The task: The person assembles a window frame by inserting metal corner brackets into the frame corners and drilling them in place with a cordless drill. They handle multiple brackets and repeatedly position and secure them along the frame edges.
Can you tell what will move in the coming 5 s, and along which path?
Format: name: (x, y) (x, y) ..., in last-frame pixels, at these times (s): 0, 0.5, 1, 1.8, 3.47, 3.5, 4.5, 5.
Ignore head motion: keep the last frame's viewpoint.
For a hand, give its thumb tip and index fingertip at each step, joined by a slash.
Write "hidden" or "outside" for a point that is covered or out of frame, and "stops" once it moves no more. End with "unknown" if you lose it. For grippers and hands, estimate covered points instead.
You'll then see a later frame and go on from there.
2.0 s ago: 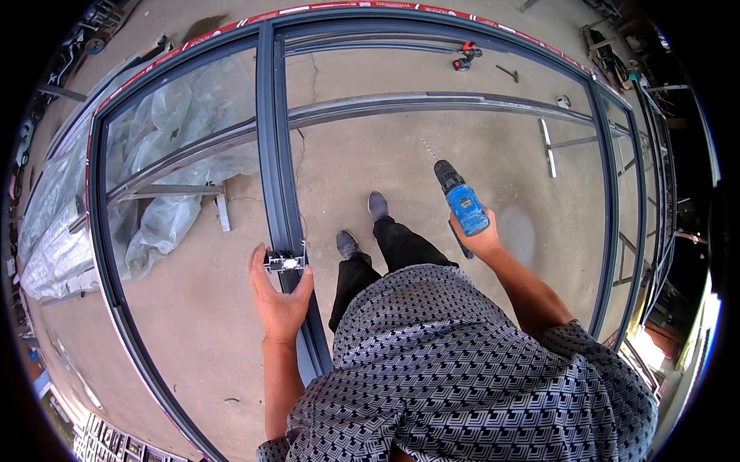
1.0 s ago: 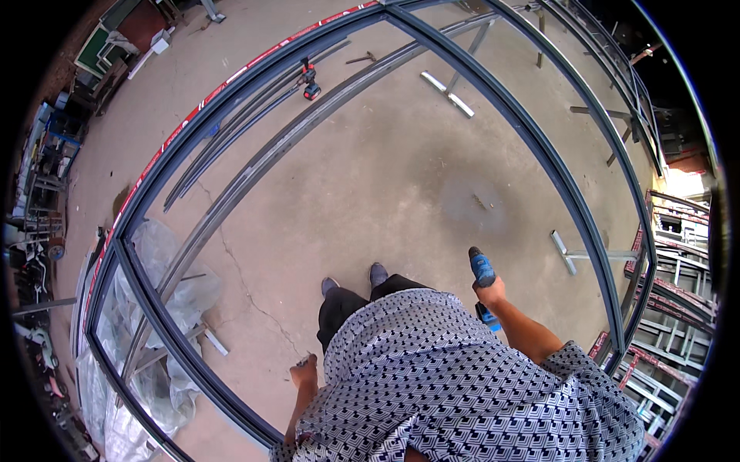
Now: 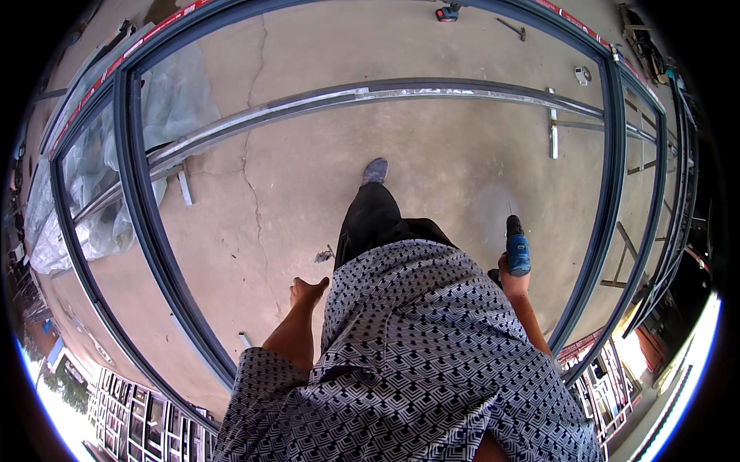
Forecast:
blue cordless drill: (517, 252) (530, 231) (557, 206) (551, 238) (535, 201) (531, 203) hidden hidden
gray metal profile bracket: (324, 254) (351, 235) (351, 235) (351, 235) (351, 235) (351, 235) hidden hidden
gray metal profile bracket: (614, 53) (614, 53) (614, 53) (614, 54) (307, 208) (298, 225) (218, 310) (194, 303)
left hand: (327, 281)/(299, 282) (307, 241)/(309, 251) (489, 71)/(471, 57) (614, 66)/(606, 23) (250, 235)/(326, 166) (245, 250)/(311, 184) (194, 326)/(203, 290) (169, 317)/(186, 285)
right hand: (503, 258)/(503, 259) (511, 241)/(514, 243) (521, 217)/(524, 215) (510, 255)/(511, 248) (510, 193)/(509, 177) (506, 192)/(505, 175) (70, 66)/(75, 57) (66, 81)/(67, 77)

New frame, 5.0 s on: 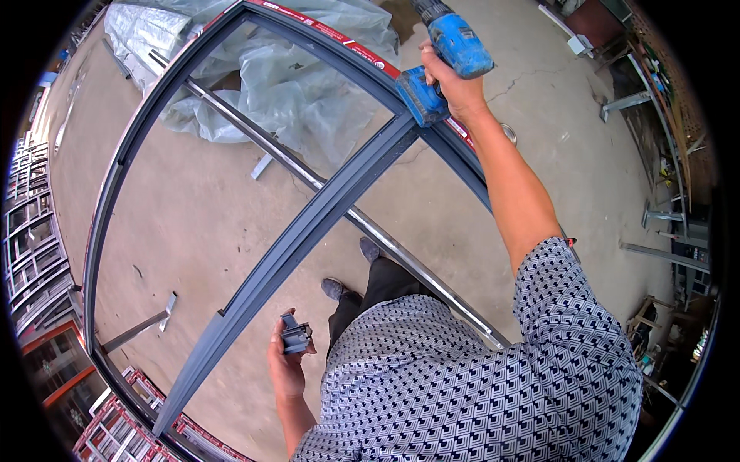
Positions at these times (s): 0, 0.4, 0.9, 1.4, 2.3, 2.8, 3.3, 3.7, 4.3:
blue cordless drill: (449, 55) (441, 46) (442, 58) (379, 189) stops
gray metal profile bracket: (295, 336) (276, 322) (267, 327) (263, 365) (260, 394) (255, 404) (252, 417) (247, 428) (250, 431)
left hand: (272, 332)/(292, 312) (253, 315)/(273, 296) (252, 325)/(259, 298) (292, 375)/(245, 319) (255, 381)/(250, 375) (246, 382)/(240, 378) (224, 405)/(246, 389) (213, 410)/(252, 399) (209, 410)/(255, 402)
right hand: (421, 54)/(422, 49) (418, 49)/(421, 47) (441, 64)/(457, 45) (296, 311)/(294, 294) (258, 368)/(261, 353) (271, 383)/(254, 372) (273, 399)/(272, 380) (277, 412)/(278, 397) (286, 416)/(283, 400)

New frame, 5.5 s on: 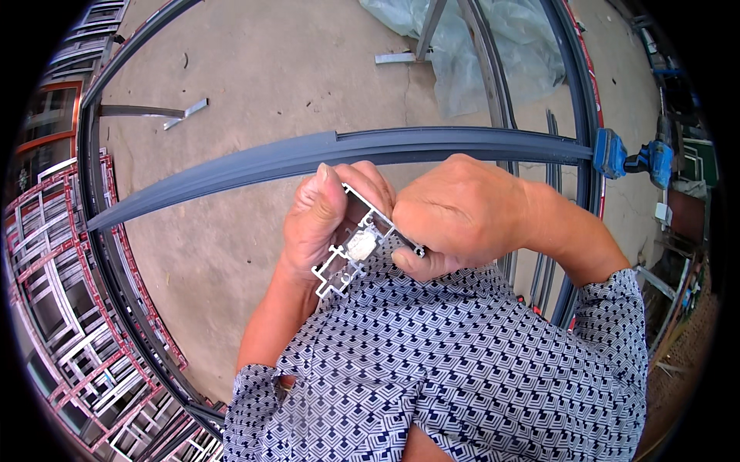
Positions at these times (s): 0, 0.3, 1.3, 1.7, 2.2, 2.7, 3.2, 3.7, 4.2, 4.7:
gray metal profile bracket: (361, 245) (362, 232) (356, 251) (349, 226) (372, 215) (407, 185) (392, 133) (389, 135) (392, 134) (405, 135)
left hand: (315, 168)/(378, 215) (322, 167)/(369, 199) (329, 171)/(369, 217) (305, 171)/(354, 180) (312, 188)/(352, 176) (341, 161)/(369, 182) (339, 142)/(369, 183) (343, 141)/(370, 174) (354, 140)/(374, 170) (375, 132)/(388, 156)
right hand: (399, 252)/(432, 228) (400, 242)/(438, 222) (395, 265)/(425, 240) (389, 224)/(430, 209) (395, 190)/(422, 185) (414, 131)/(411, 180) (413, 124)/(422, 173) (413, 132)/(417, 173) (412, 139)/(415, 167) (418, 129)/(421, 152)

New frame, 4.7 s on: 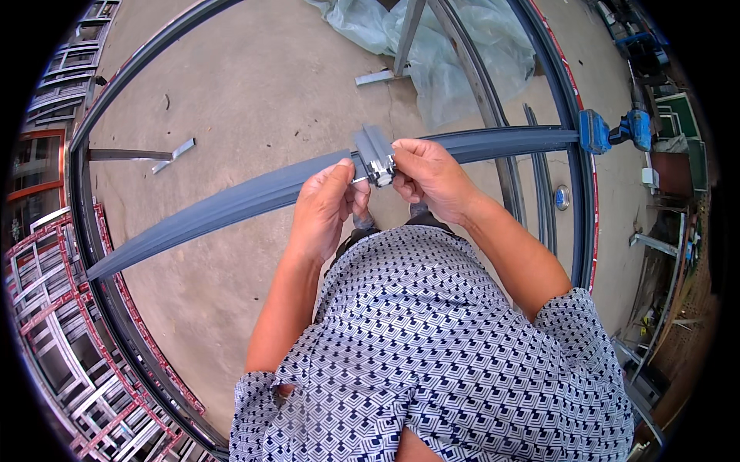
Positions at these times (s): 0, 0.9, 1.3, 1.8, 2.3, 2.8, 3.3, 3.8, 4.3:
gray metal profile bracket: (375, 157) (339, 179) (327, 195) (358, 203) (367, 212) (367, 213) (373, 216) (372, 210) (370, 204)
left hand: (344, 160)/(361, 180) (324, 159)/(324, 174) (317, 173)/(313, 188) (347, 180)/(339, 197) (355, 193)/(349, 209) (355, 192)/(351, 203) (358, 195)/(350, 209) (357, 197)/(353, 210) (356, 200)/(352, 199)
right hand: (386, 149)/(392, 172) (347, 156)/(352, 163) (338, 173)/(342, 178) (369, 181)/(373, 188) (377, 193)/(382, 199) (355, 194)/(367, 197) (364, 203)/(370, 200) (361, 213)/(369, 204) (361, 213)/(367, 205)

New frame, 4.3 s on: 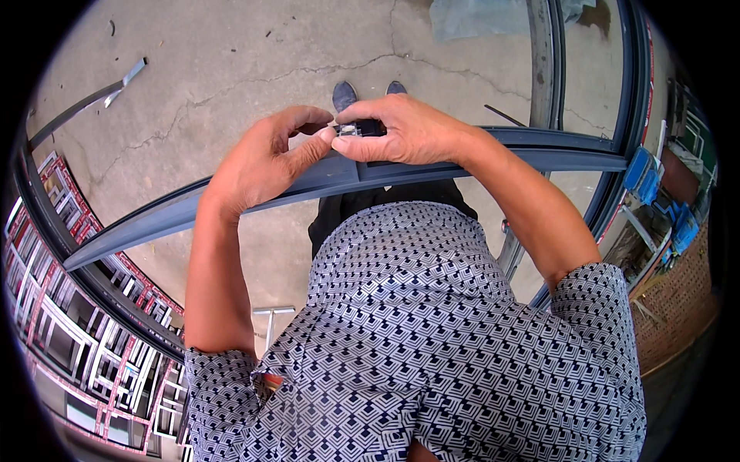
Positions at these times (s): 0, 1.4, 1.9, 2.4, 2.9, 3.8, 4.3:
gray metal profile bracket: (351, 134) (346, 151) (344, 153) (348, 154) (358, 155) (363, 160) (346, 169)
left hand: (334, 134)/(328, 124) (354, 179)/(331, 129) (350, 182)/(325, 131) (350, 186)/(311, 133) (355, 186)/(319, 139) (359, 187)/(327, 137) (351, 197)/(319, 144)
right hand: (340, 153)/(346, 129) (378, 138)/(356, 129) (373, 142)/(354, 131) (373, 144)/(356, 135) (382, 145)/(365, 137) (387, 151)/(369, 142) (383, 158)/(352, 148)

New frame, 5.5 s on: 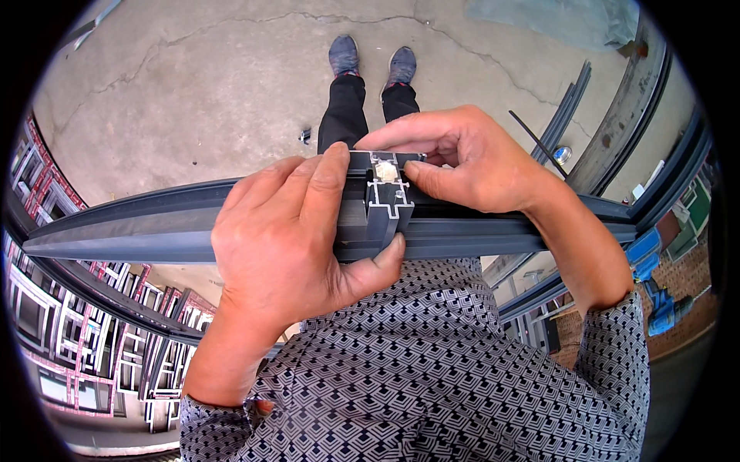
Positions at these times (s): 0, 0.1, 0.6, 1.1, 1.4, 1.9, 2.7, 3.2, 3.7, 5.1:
blue cordless drill: (657, 286) (657, 286) (657, 286) (657, 286) (657, 286) (657, 286) (657, 286) (650, 276) (655, 271) (424, 1)
gray metal profile bracket: (387, 191) (386, 192) (371, 188) (357, 181) (350, 175) (337, 161) (255, 136) (253, 118) (312, 99) (350, 200)
left hand: (374, 229)/(342, 145) (374, 230)/(342, 147) (372, 228)/(340, 144) (353, 217)/(327, 138) (353, 214)/(322, 135) (334, 199)/(311, 127) (251, 157)/(238, 110) (249, 143)/(241, 100) (314, 122)/(293, 81) (340, 235)/(327, 164)
right hand: (410, 174)/(365, 147) (413, 174)/(364, 145) (428, 160)/(373, 140) (398, 163)/(358, 152) (387, 155)/(350, 147) (387, 106)/(371, 92) (554, 245)/(566, 245) (640, 243)/(643, 234) (662, 223)/(670, 210) (530, 86)/(472, 46)

